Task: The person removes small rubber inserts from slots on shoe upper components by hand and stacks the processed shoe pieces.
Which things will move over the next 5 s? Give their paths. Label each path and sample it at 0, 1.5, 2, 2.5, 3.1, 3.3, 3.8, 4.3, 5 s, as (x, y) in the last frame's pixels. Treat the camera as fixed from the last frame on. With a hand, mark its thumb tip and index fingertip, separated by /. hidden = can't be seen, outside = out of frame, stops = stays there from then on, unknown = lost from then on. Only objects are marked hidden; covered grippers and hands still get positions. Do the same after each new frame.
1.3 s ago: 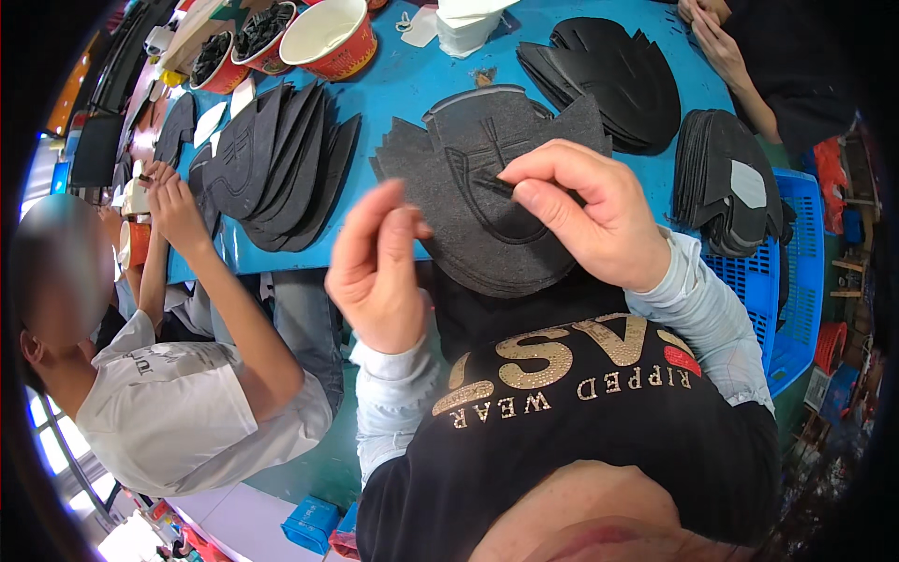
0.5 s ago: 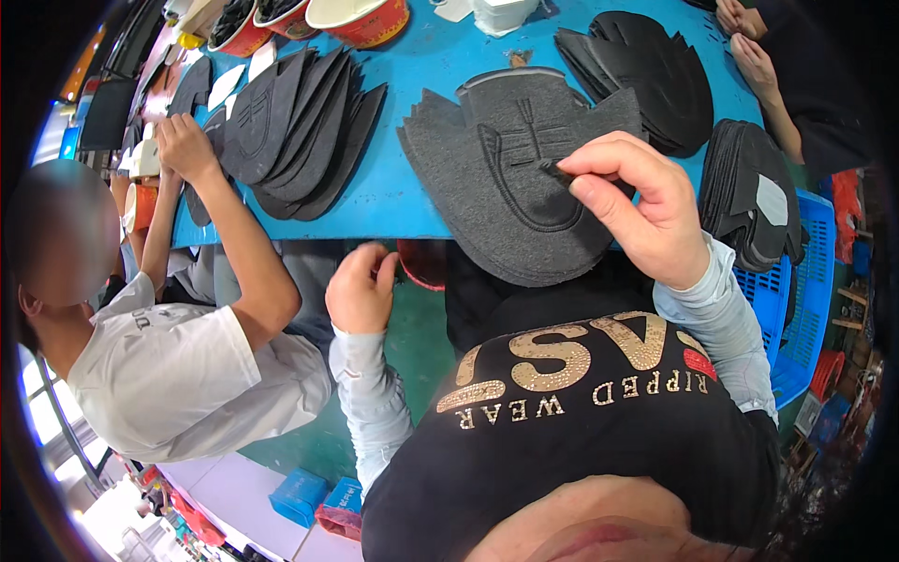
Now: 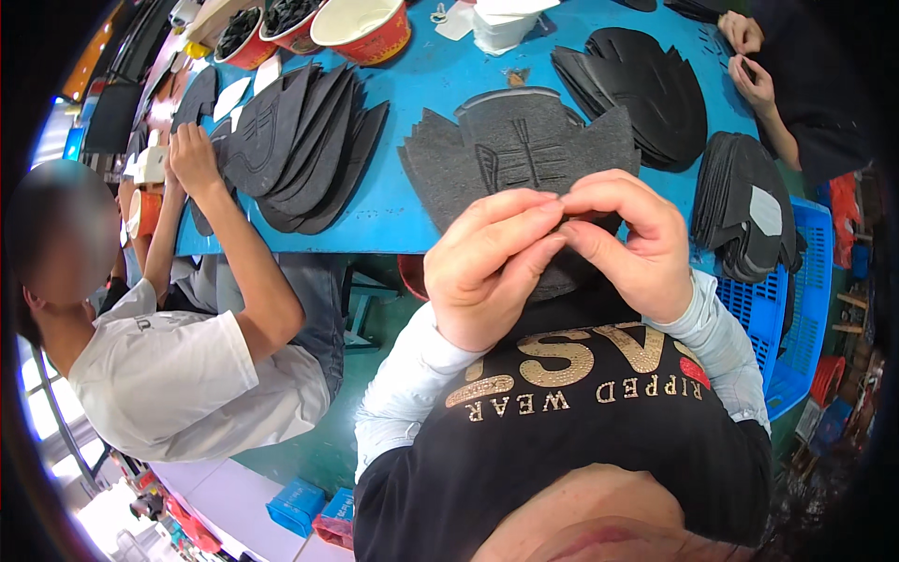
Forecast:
small black rubber insert strips: (565, 221) hidden hidden hidden (533, 217) (533, 214) (540, 223) hidden hidden
left hand: (552, 242)/(552, 208) (491, 217)/(506, 184) (513, 201)/(541, 166) (505, 200)/(527, 164) (525, 233)/(515, 209) (525, 232)/(520, 210) (537, 242)/(532, 212) (467, 205)/(487, 176) (501, 199)/(524, 161)
right hand: (564, 233)/(559, 211) (577, 168)/(559, 159) (589, 167)/(579, 158) (585, 185)/(580, 172) (551, 237)/(560, 219) (550, 232)/(567, 211) (548, 230)/(556, 207) (597, 162)/(598, 145) (567, 157)/(556, 146)

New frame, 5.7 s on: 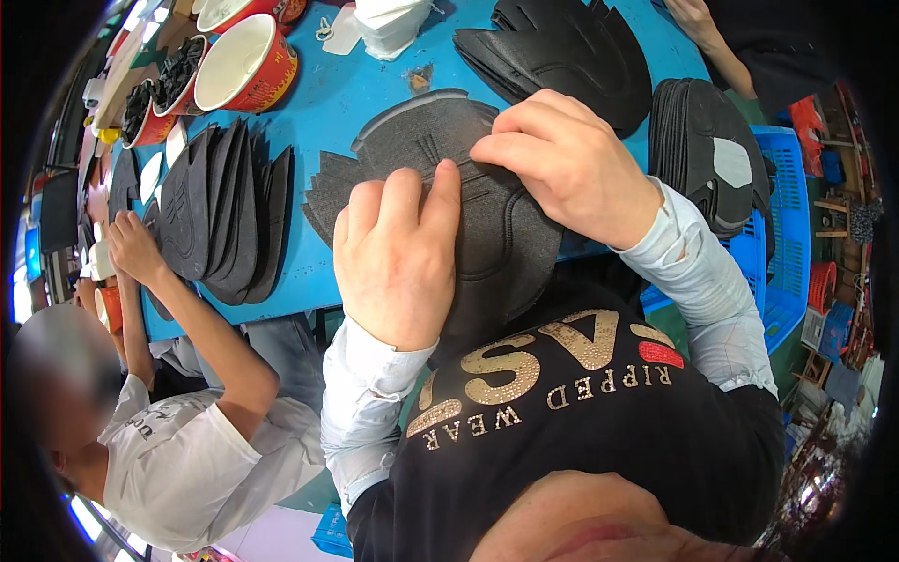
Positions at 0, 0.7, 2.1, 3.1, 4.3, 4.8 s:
left hand: (431, 218)/(446, 166) (398, 222)/(418, 176) (471, 315)/(443, 293) (407, 242)/(412, 187) (399, 231)/(403, 191) (398, 232)/(411, 188)
right hand: (514, 156)/(494, 147) (505, 158)/(486, 149) (485, 309)/(476, 275) (456, 174)/(442, 164) (470, 179)/(446, 183) (477, 177)/(442, 179)

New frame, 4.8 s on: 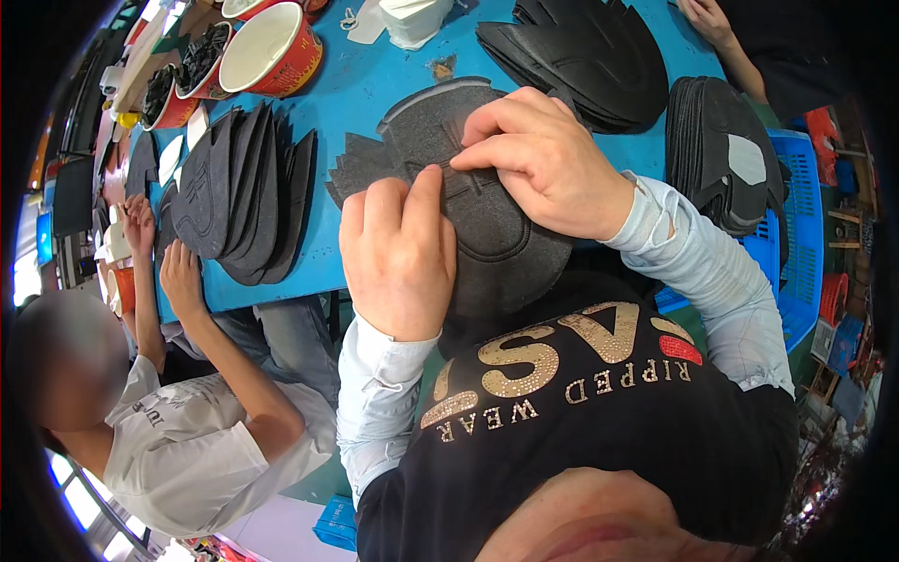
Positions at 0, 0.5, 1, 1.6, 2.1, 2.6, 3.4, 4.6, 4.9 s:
small black rubber insert strips: hidden hidden (482, 276) (499, 289) hidden hidden hidden hidden hidden
left hand: (420, 214)/(435, 171) (417, 227)/(415, 193) (482, 293)/(465, 281) (487, 292)/(483, 289) (407, 244)/(410, 220) (420, 242)/(422, 221) (433, 235)/(436, 187) (435, 239)/(439, 196) (415, 234)/(425, 185)
right hand: (500, 163)/(466, 163) (519, 155)/(491, 139) (501, 278)/(500, 259) (513, 300)/(515, 268) (526, 164)/(533, 152) (479, 173)/(470, 167) (488, 163)/(474, 151) (509, 213)/(480, 193) (521, 195)/(492, 180)

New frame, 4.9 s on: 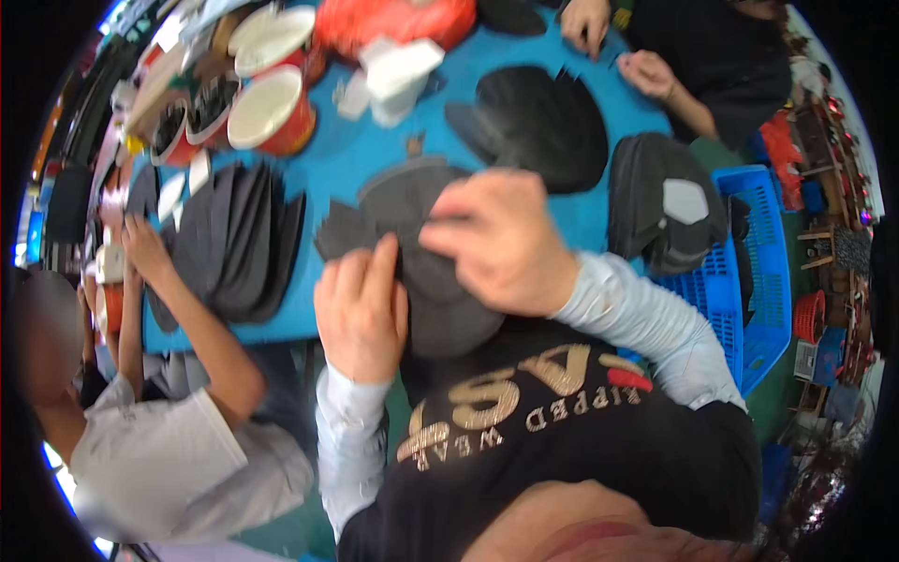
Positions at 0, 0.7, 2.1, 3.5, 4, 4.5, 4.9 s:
left hand: (386, 285)/(396, 244) (423, 275)/(443, 230) (407, 253)/(416, 228) (408, 280)/(425, 258) (411, 285)/(441, 222) (534, 133)/(554, 115) (534, 137)/(556, 118)
right hand: (473, 253)/(448, 240) (552, 294)/(542, 282) (516, 312)/(510, 299) (532, 312)/(535, 309) (548, 320)/(542, 311) (574, 331)/(556, 323) (561, 331)/(544, 321)

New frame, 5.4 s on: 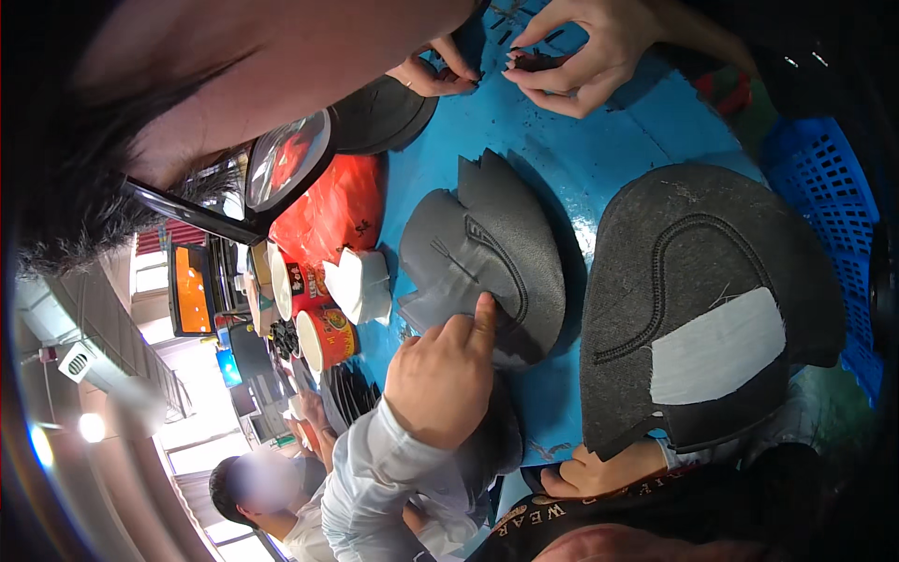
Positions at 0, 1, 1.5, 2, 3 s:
left hand: (469, 355)/(479, 298) (452, 357)/(470, 306) (414, 448)/(425, 435) (411, 476)/(402, 473) (418, 507)/(409, 518)
right hand: (512, 465)/(493, 452) (516, 459)/(506, 446) (517, 462)/(510, 447) (548, 474)/(546, 459) (555, 485)/(559, 480)

